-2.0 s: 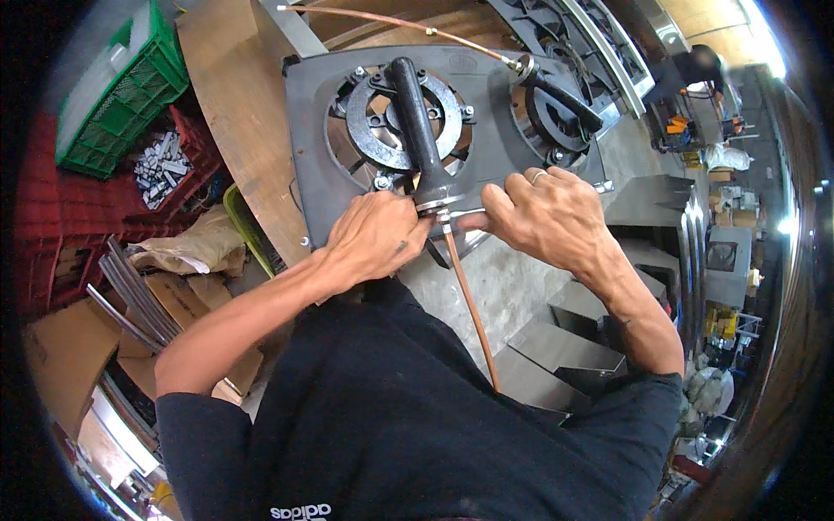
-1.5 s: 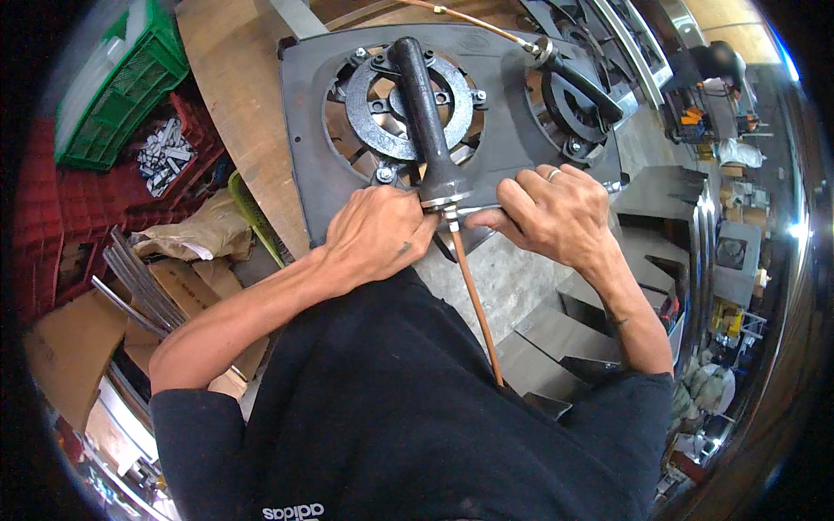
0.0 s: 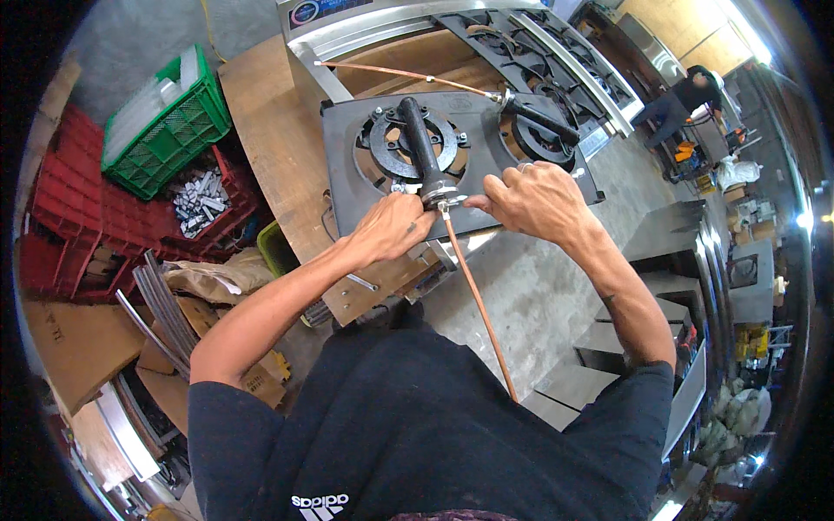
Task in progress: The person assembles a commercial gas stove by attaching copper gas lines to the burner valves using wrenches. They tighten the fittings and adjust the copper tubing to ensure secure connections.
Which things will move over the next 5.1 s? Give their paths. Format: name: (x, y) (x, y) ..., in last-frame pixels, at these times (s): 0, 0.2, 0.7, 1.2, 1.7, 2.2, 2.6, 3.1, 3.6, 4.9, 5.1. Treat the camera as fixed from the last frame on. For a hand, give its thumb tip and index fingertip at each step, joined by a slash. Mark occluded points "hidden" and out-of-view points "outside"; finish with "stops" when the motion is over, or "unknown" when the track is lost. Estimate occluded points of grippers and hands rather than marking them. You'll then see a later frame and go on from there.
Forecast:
long silver combination wrench: (511, 193) (511, 187) (514, 194) (513, 199) (500, 199) (482, 214) (482, 223) (494, 226) (497, 226) (449, 411) (418, 403)
darker steel open-end wrench: (388, 221) (391, 223) (387, 236) (391, 238) (391, 226) (357, 199) (342, 227) (347, 224) (348, 223) (433, 413) (405, 391)
left hand: (427, 216)/(404, 224) (431, 219)/(406, 227) (431, 227)/(409, 236) (431, 229)/(419, 235) (428, 222)/(406, 228) (383, 192)/(362, 200) (352, 219)/(336, 220) (354, 220)/(341, 222) (356, 219)/(342, 219) (435, 393)/(441, 394) (407, 376)/(414, 375)
right hand: (473, 204)/(510, 197) (469, 208)/(507, 195) (464, 213)/(504, 205) (462, 222)/(507, 211) (461, 212)/(493, 207) (468, 212)/(490, 230) (462, 223)/(477, 245) (469, 224)/(481, 242) (475, 224)/(487, 241) (448, 413)/(450, 406) (426, 402)/(427, 390)

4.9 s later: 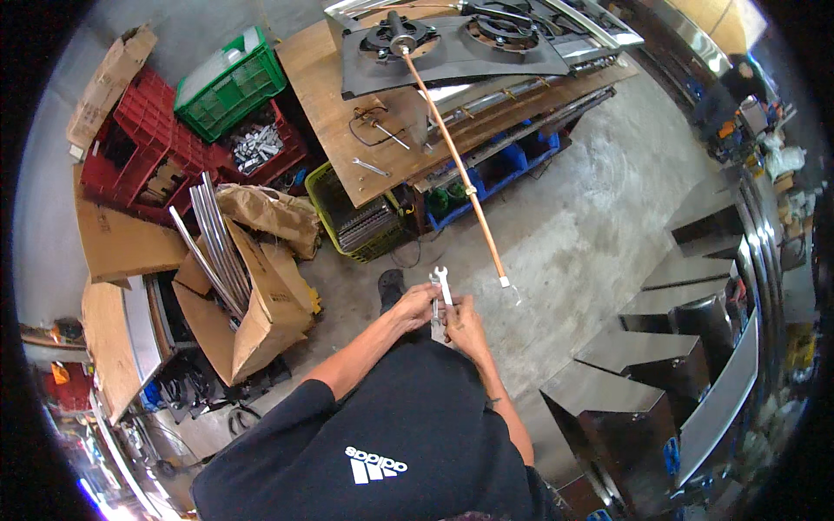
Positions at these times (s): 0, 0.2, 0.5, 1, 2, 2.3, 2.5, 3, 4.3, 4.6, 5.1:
long silver combination wrench: (447, 296) (412, 277) (356, 187) (375, 153) stops
darker steel open-end wrench: (434, 306) (401, 273) (334, 174) (332, 150) (372, 144) (372, 144) (372, 144) (372, 144) (372, 144) (372, 144) hidden
left hand: (439, 285)/(446, 289) (411, 262)/(419, 265) (354, 175)/(360, 178) (351, 161)/(356, 159) (370, 217)/(370, 212) (395, 303)/(391, 300) (425, 372)/(419, 373) (460, 280)/(461, 290) (484, 88)/(487, 98) (482, 82)/(493, 100) (484, 79)/(477, 95)
right hand: (450, 308)/(454, 305) (422, 279)/(427, 272) (455, 280)/(459, 284) (468, 318)/(466, 325) (546, 321)/(544, 325) (564, 261)/(559, 263) (552, 219)/(547, 221) (565, 151)/(560, 160) (432, 9)/(426, 26) (420, 9)/(423, 29) (423, 10)/(425, 23)

